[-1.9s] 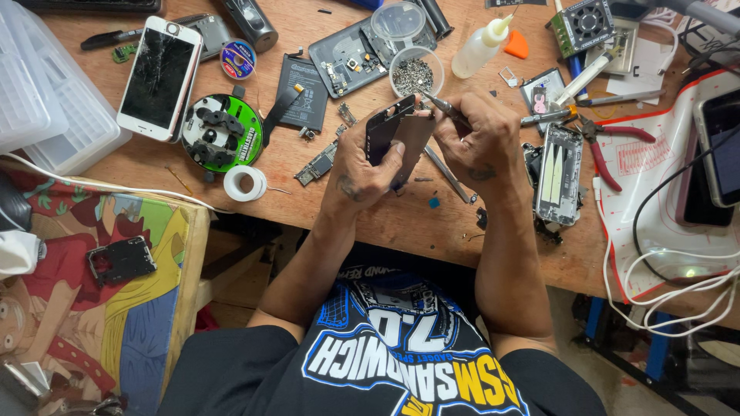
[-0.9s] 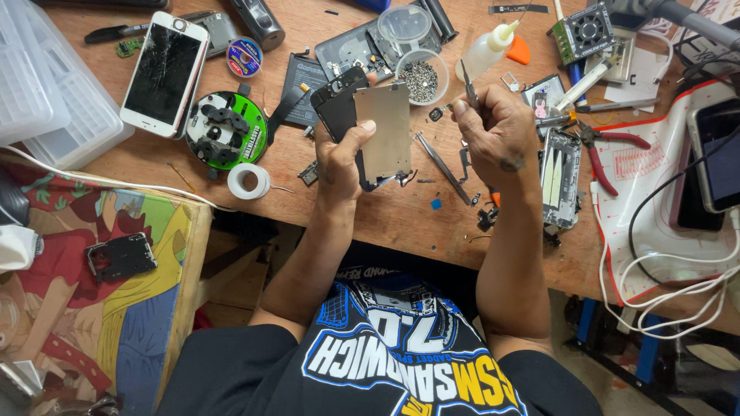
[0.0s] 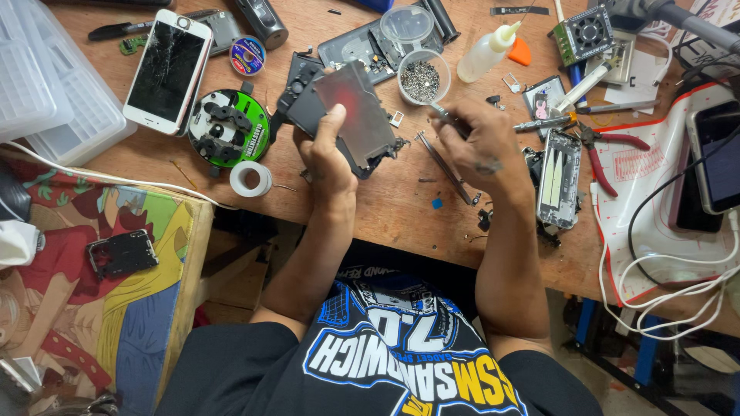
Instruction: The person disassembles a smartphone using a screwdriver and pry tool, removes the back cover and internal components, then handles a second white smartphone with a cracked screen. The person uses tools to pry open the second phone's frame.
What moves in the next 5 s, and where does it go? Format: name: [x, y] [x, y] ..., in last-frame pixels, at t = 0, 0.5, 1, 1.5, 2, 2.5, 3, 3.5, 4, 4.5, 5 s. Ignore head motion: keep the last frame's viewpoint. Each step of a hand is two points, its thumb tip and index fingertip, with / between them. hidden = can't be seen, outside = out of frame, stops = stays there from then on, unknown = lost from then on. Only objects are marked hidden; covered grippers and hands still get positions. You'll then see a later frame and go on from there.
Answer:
black phone display assembly: [310, 106] [354, 122] [370, 131] [375, 136] [369, 134] [361, 129] [363, 129] [380, 140] [390, 149] [390, 149] [425, 137]
thin metal shield plate: [355, 112] [393, 130] [420, 106] [446, 127] [415, 126] [418, 130] [486, 134] [471, 170] [447, 176] [442, 168] [446, 178]
pointed metal tweezers: [449, 118] [431, 119] [465, 89] [484, 122] [489, 115] [493, 114] [567, 135] [514, 139] [481, 143] [462, 156] [511, 136]
left hand: [337, 113]/[330, 84] [375, 115]/[383, 98] [341, 101]/[393, 86] [373, 112]/[394, 91] [379, 123]/[385, 104] [363, 117]/[371, 86] [312, 100]/[378, 81] [335, 104]/[389, 87] [352, 113]/[396, 84] [351, 125]/[383, 79] [396, 123]/[383, 99]
right hand: [435, 122]/[436, 121] [408, 135]/[416, 134] [444, 111]/[450, 107] [449, 129]/[464, 115] [444, 129]/[444, 130] [447, 133]/[447, 130] [504, 139]/[512, 132] [484, 145]/[491, 142] [456, 147]/[459, 144] [435, 170]/[430, 177] [500, 121]/[472, 135]

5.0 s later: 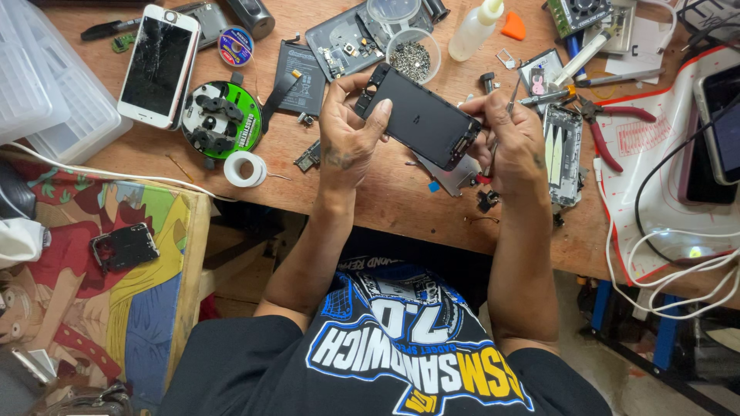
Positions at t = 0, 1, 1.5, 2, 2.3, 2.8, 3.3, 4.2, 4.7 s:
black phone display assembly: [419, 117] [417, 143] [450, 151] [557, 146] [557, 151] [563, 147] [564, 145] [567, 137] [567, 137]
pointed metal tweezers: [506, 110] [509, 110] [526, 123] [624, 98] [617, 106] [612, 108] [597, 158] [492, 142] [478, 142]
white smartphone with cracked screen: [158, 67] [158, 67] [158, 67] [158, 67] [158, 67] [158, 67] [158, 67] [169, 39] [185, 28]
left hand: [389, 103]/[375, 80] [390, 165]/[375, 157] [430, 189]/[425, 176] [420, 172]/[424, 171] [421, 173]/[424, 171] [421, 173]/[424, 171] [421, 177]/[422, 168] [195, 67]/[135, 26] [222, 46]/[145, 1]
right hand: [494, 95]/[467, 112] [474, 114]/[469, 105] [485, 114]/[492, 99] [589, 98]/[589, 95] [584, 113]/[589, 97] [588, 107]/[590, 87] [600, 132]/[574, 106] [472, 117]/[457, 108] [454, 116]/[440, 113]

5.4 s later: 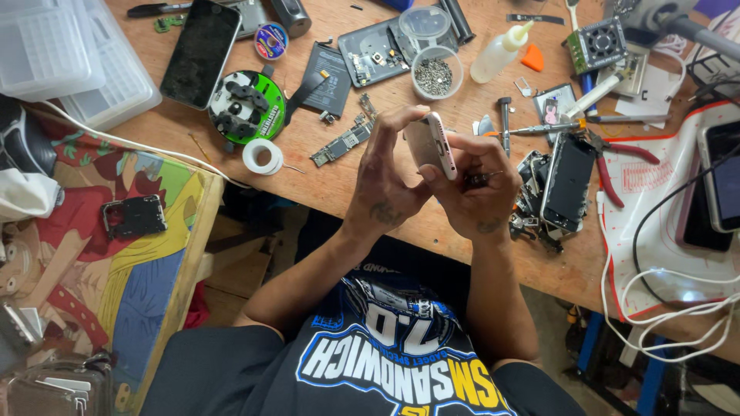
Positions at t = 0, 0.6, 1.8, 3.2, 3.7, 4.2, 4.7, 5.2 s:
pointed metal tweezers: [481, 178] [486, 161] [504, 169] hidden hidden hidden [469, 102] [469, 102]
white smartphone with cracked screen: [430, 146] [422, 141] [443, 108] [377, 130] [440, 140] [448, 147] [428, 151] [386, 153]
left hand: [450, 169]/[420, 111] [428, 173]/[416, 104] [442, 164]/[413, 93] [393, 172]/[383, 98] [395, 156]/[409, 141] [420, 190]/[430, 161] [401, 153]/[408, 132] [360, 129]/[369, 124]
right hand: [426, 168]/[452, 140] [437, 161]/[444, 140] [499, 140]/[489, 143] [433, 165]/[444, 107] [482, 133]/[493, 100] [415, 173]/[452, 98] [394, 185]/[437, 99] [465, 134]/[470, 115]

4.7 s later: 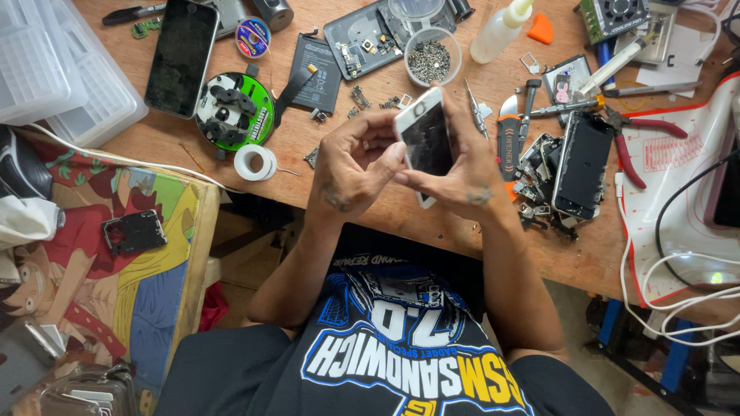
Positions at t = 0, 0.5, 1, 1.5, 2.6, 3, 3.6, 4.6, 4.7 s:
thin metal shield plate: [459, 167] [459, 167] [451, 154] [466, 149] [479, 136] [492, 126] stops
white smartphone with cracked screen: [428, 141] [384, 145] [349, 145] [371, 162] [423, 147] [416, 135] [428, 123] [428, 134] [429, 134]
left hand: [399, 146]/[405, 122] [355, 123]/[364, 116] [310, 117]/[327, 114] [339, 133]/[356, 127] [404, 120]/[412, 107] [394, 114]/[398, 98] [396, 120]/[405, 101] [394, 122]/[404, 115] [394, 120]/[404, 117]
right hand: [394, 180]/[435, 83] [468, 117]/[472, 96] [436, 156]/[469, 115] [467, 142]/[495, 110] [485, 115]/[505, 93] [392, 173]/[429, 102] [412, 160]/[447, 85] [412, 169]/[452, 98] [413, 170]/[452, 97]

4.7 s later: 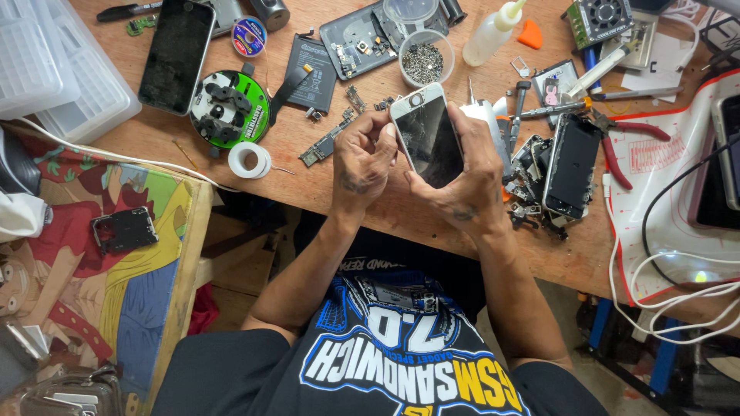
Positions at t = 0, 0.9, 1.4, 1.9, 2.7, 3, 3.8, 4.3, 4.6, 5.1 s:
black phone display assembly: [571, 164] [571, 164] [571, 164] [571, 164] [590, 164] [598, 166] [588, 163] [614, 154] [600, 159] [581, 169]
white smartphone with cracked screen: [429, 139] [429, 138] [431, 142] [417, 145] [506, 177] [513, 172] [519, 152] stops
empty phone back housing with adhesive strips: hidden hidden hidden hidden [587, 166] [594, 167] [579, 166] [557, 158] [520, 147] [475, 150]
left hand: [394, 124]/[404, 121] [390, 120]/[410, 117] [386, 123]/[409, 126] [405, 127]/[404, 93] [501, 162]/[495, 114] [502, 162]/[494, 112] [558, 165]/[568, 164] [532, 158]/[540, 149] [496, 133]/[511, 129] [452, 138]/[456, 126]
right hand: [413, 174]/[452, 102] [410, 170]/[455, 105] [417, 179]/[454, 107] [437, 162]/[480, 116] [553, 182]/[605, 159] [557, 184]/[614, 163] [547, 189]/[604, 160] [575, 181]/[623, 154] [556, 176]/[610, 158] [473, 176]/[501, 142]

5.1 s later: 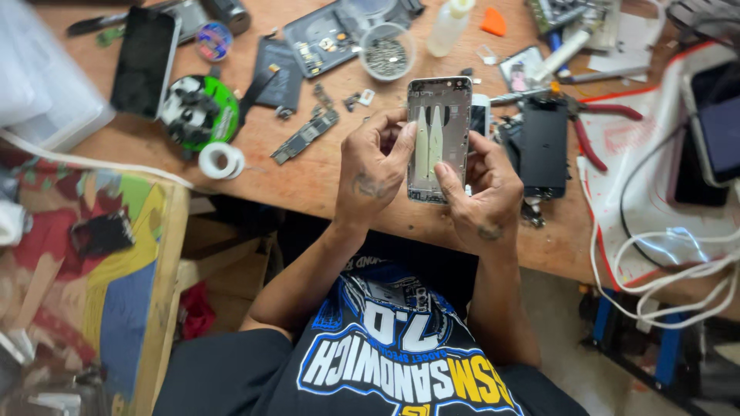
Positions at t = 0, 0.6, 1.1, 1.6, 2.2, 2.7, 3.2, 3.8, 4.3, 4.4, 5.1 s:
white smartphone with cracked screen: [480, 118] [480, 118] [480, 118] [480, 118] [480, 118] [480, 118] [480, 118] [480, 118] [485, 142] [483, 142] [435, 127]
empty phone back housing with adhesive strips: [438, 139] [369, 138] [396, 122] [497, 6] [463, 2] outside outside outside stops
left hand: [414, 129]/[418, 117] [309, 127]/[304, 111] [354, 156]/[348, 131] [346, 139]/[351, 130] [359, 135]/[364, 125] [426, 103]/[427, 77] [452, 57]/[455, 32] [474, 100]/[468, 68] [478, 121]/[488, 62] [476, 120]/[482, 60] [414, 196]/[380, 94]
right hand: [440, 165]/[464, 129] [366, 167]/[401, 105] [412, 146]/[428, 108] outside outside outside [480, 12]/outside outside [478, 114]/[498, 72] [479, 110]/[496, 74] [479, 89]/[475, 76]

